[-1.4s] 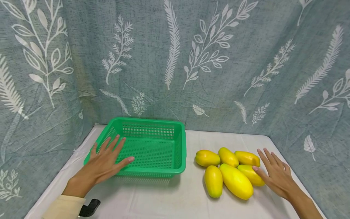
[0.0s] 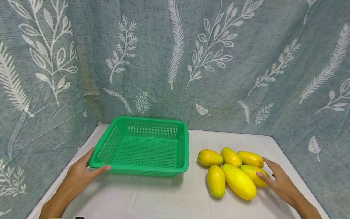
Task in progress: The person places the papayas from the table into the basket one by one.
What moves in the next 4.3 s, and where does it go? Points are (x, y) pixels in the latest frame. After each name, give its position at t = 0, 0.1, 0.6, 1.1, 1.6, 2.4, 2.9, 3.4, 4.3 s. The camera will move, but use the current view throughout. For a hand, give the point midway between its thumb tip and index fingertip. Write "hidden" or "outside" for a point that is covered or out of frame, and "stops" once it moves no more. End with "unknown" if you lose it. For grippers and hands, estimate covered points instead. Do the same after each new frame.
small yellow papaya: (255, 175) (255, 175) (254, 175) (254, 174) (254, 168) (225, 150) (199, 146) (180, 148) (150, 164)
right hand: (250, 163) (249, 164) (245, 170) (244, 170) (244, 163) (219, 147) (194, 142) (176, 144) (182, 147)

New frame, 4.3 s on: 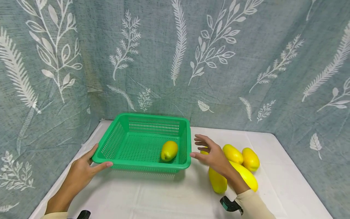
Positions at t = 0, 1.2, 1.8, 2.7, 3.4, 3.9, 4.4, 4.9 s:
large yellow papaya: (242, 177) (242, 177) (242, 177) (239, 178) (239, 178) (239, 176) (238, 172) (234, 167)
right hand: (185, 142) (216, 149) (224, 157) (227, 167) (227, 168) (228, 166) (228, 162) (224, 157)

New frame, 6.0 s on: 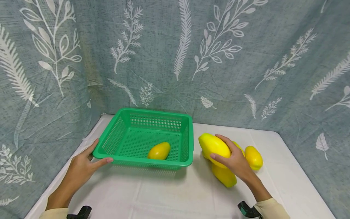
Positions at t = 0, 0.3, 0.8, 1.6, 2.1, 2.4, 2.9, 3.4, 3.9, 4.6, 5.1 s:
large yellow papaya: (215, 150) (206, 145) (194, 140) (148, 137) stops
right hand: (205, 143) (196, 139) (184, 134) (177, 133) (184, 136) (189, 137) (197, 140) (204, 146) (210, 151) (209, 157) (208, 160)

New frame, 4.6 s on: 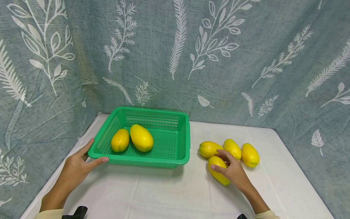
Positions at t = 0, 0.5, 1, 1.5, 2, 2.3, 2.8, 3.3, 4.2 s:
medium yellow papaya: (219, 170) (218, 171) (218, 171) (218, 170) (217, 165) (216, 161) (211, 156) (202, 150) (184, 141)
right hand: (206, 156) (204, 159) (203, 160) (203, 159) (203, 154) (201, 150) (197, 146) (188, 140) (171, 131)

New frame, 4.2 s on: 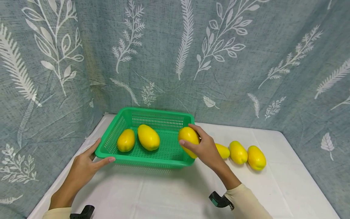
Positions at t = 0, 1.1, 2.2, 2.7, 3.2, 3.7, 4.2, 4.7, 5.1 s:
medium yellow papaya: (190, 142) (154, 153) stops
small yellow papaya: (256, 158) (256, 158) (256, 158) (256, 158) (256, 158) (259, 157) (264, 157) (267, 158) (268, 159)
right hand: (178, 131) (190, 134) (219, 137) (232, 139) (242, 140) (245, 144) (250, 150) (256, 155) (259, 156)

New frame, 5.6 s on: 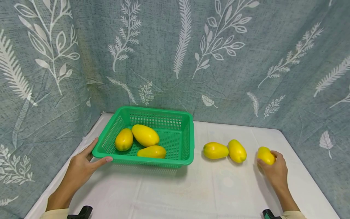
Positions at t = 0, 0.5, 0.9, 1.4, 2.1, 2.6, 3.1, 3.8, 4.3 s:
small yellow papaya: (266, 158) (264, 154) (257, 150) (247, 146) (230, 144) (214, 145) (197, 143) (165, 152) (165, 152)
right hand: (257, 154) (254, 150) (249, 145) (240, 142) (222, 140) (207, 142) (190, 141) (188, 140) (195, 140)

